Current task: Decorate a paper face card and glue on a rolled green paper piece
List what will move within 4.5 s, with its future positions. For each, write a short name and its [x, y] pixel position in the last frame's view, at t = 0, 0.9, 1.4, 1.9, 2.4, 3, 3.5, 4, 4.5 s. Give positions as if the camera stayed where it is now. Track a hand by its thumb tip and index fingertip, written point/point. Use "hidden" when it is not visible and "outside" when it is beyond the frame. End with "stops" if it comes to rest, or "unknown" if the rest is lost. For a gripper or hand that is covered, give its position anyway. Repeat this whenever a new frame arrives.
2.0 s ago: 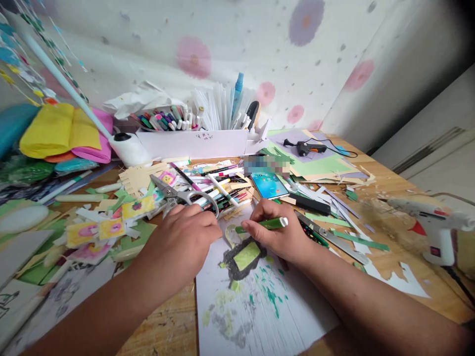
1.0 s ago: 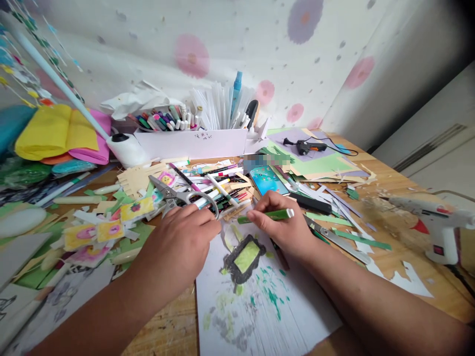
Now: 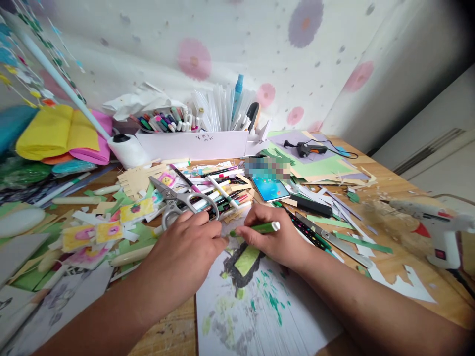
green marker: [257, 229] [261, 224] [262, 226] [265, 221] [258, 231] [261, 232] [256, 239] stops
left hand: [211, 243]/[223, 250] [214, 244]/[223, 252] [214, 244]/[223, 251] [211, 245]/[217, 257] [208, 245]/[209, 260] [202, 248]/[221, 257] [213, 250]/[213, 262] [212, 254]/[209, 267] [210, 253]/[207, 268]
right hand: [239, 228]/[251, 232] [243, 225]/[255, 232] [243, 227]/[254, 234] [247, 220]/[259, 227] [239, 235]/[252, 238] [241, 235]/[254, 239] [239, 239]/[251, 244] stops

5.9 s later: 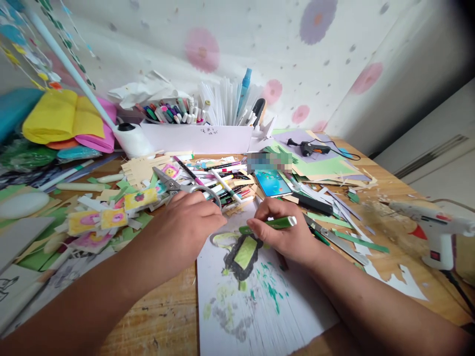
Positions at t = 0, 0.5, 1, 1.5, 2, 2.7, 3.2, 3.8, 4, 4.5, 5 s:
green marker: [269, 224] [273, 215] [295, 202] [337, 212] [329, 198] [278, 210] [274, 211] [276, 209] [277, 212] stops
green paper face card with dark scalloped border: [246, 252] [240, 251] [236, 247] [255, 247] [248, 253] stops
left hand: [210, 223]/[222, 234] [201, 241]/[215, 254] [222, 243]/[231, 230] [294, 338]/[268, 252] [264, 299]/[254, 238] [221, 224]/[242, 218] [218, 228]/[234, 228] stops
right hand: [248, 221]/[263, 230] [254, 212]/[266, 220] [278, 194]/[286, 206] [321, 196]/[324, 213] [314, 186]/[319, 204] [261, 206]/[273, 213] [257, 210]/[269, 216] [259, 208]/[270, 215] [258, 209]/[271, 216] stops

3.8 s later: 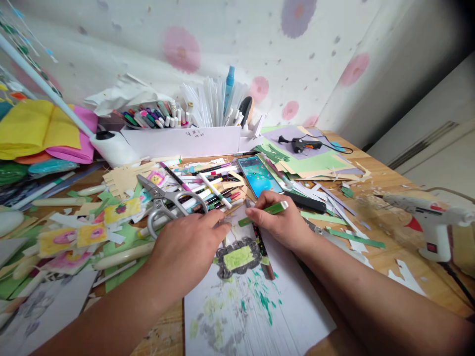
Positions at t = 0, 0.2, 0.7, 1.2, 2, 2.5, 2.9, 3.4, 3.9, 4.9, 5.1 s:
green marker: [265, 213] [267, 216] [266, 219] [263, 218] [260, 226] [256, 230] [257, 227] [255, 230] [264, 220] stops
right hand: [248, 213]/[260, 220] [246, 214]/[260, 221] [246, 217]/[259, 224] [247, 218]/[260, 225] [241, 223]/[255, 230] [237, 229]/[252, 236] [238, 227]/[252, 234] [236, 230]/[249, 238] [246, 218]/[261, 225] stops

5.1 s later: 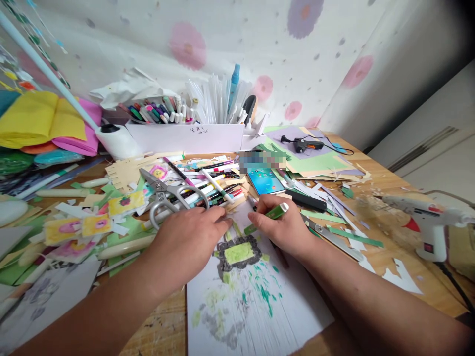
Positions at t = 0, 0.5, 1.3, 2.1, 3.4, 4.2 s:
green marker: [268, 218] [285, 192] outside hidden outside [335, 236]
left hand: [206, 229]/[230, 225] [208, 226]/[234, 223] outside unknown
right hand: [251, 212]/[263, 222] [268, 187]/[278, 200] unknown

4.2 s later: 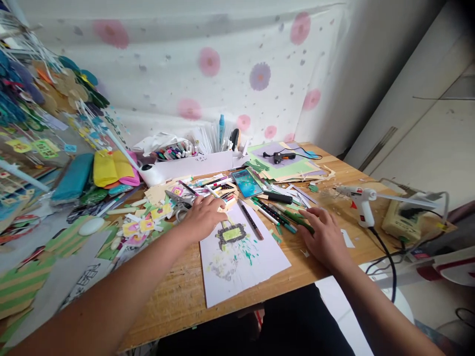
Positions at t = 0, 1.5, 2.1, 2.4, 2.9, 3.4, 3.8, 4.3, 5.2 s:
left hand: [217, 219]/[224, 224] [223, 280]/[226, 285] [210, 243]/[217, 246] [225, 264]/[228, 276] [249, 281]/[239, 294] unknown
right hand: [301, 223]/[300, 212] [269, 218]/[264, 218] [259, 220]/[247, 217] [275, 230]/[268, 233] [250, 206]/[247, 211] [216, 185]/[218, 185] [209, 182]/[210, 178] [232, 195]/[229, 196] [251, 204]/[255, 207]

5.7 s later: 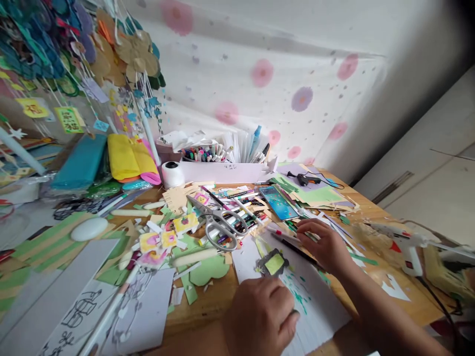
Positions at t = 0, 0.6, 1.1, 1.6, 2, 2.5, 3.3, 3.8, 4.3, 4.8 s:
thick cream multicolour pen: [196, 257] [189, 261] [232, 255] [199, 279] stops
white marker with black tip: hidden hidden hidden [189, 204] [187, 213] [345, 309] [309, 246] [304, 248] [303, 248] [307, 249]
left hand: [292, 309]/[287, 314] [318, 355]/outside [312, 340]/[303, 340] [305, 331]/[290, 340] [308, 340]/[295, 336] [302, 325]/[304, 329] [276, 314]/[285, 310] [274, 310]/[277, 310] stops
right hand: [297, 234]/[297, 238] [200, 258]/[200, 257] [220, 250]/[227, 244] [196, 229]/[197, 228] [194, 222]/[190, 222] [324, 317]/[326, 311] [281, 238]/[294, 250] [278, 240]/[293, 253] [278, 241]/[292, 255] [281, 241]/[296, 254]

